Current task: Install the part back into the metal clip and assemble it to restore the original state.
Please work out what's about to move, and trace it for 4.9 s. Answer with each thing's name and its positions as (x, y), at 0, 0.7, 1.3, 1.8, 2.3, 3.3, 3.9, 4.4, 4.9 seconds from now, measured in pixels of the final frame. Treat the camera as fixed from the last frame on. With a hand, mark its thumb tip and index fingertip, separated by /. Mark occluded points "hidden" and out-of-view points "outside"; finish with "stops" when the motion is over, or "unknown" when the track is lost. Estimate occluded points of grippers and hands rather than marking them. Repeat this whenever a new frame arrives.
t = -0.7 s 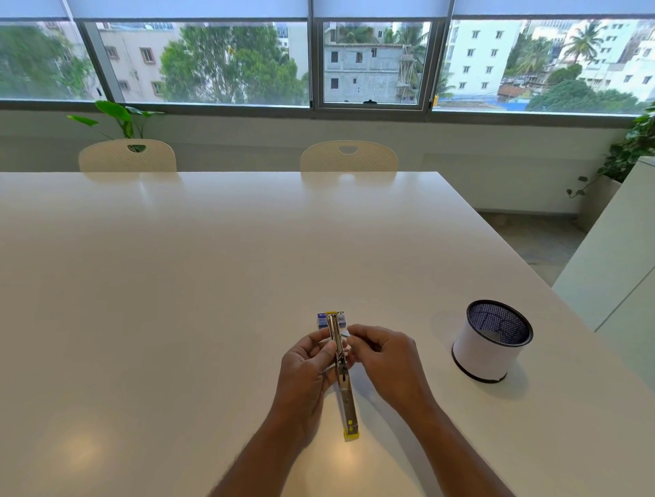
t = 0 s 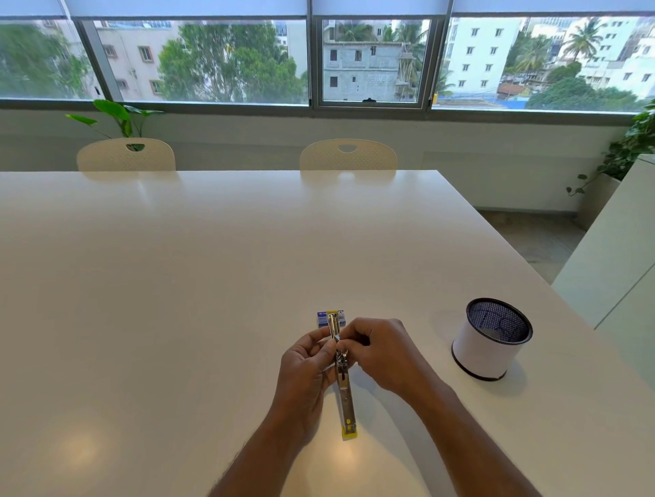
yellow and metal stapler: (342, 370) (336, 368) (337, 370) (339, 370) (340, 374) (342, 343) (340, 346) stops
left hand: (334, 344)/(340, 331) (329, 342)/(335, 332) (334, 344)/(338, 335) (336, 343)/(340, 329) (336, 347)/(340, 329) (340, 349)/(345, 328) (334, 326)/(347, 320) stops
right hand: (341, 343)/(339, 342) (354, 336)/(333, 339) (356, 326)/(332, 327) (341, 337)/(339, 334) (343, 340)/(332, 333) (343, 322)/(329, 325) (342, 326)/(330, 323) stops

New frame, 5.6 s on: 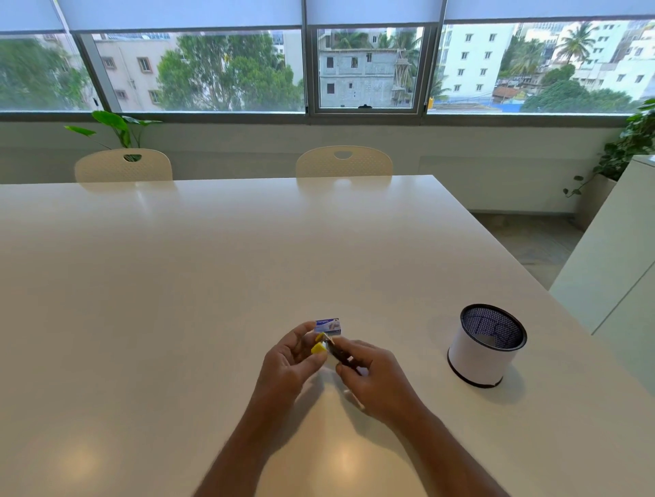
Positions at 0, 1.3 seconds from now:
yellow and metal stapler: (336, 353) (336, 373)
right hand: (340, 365)/(330, 337) (344, 358)/(353, 327)

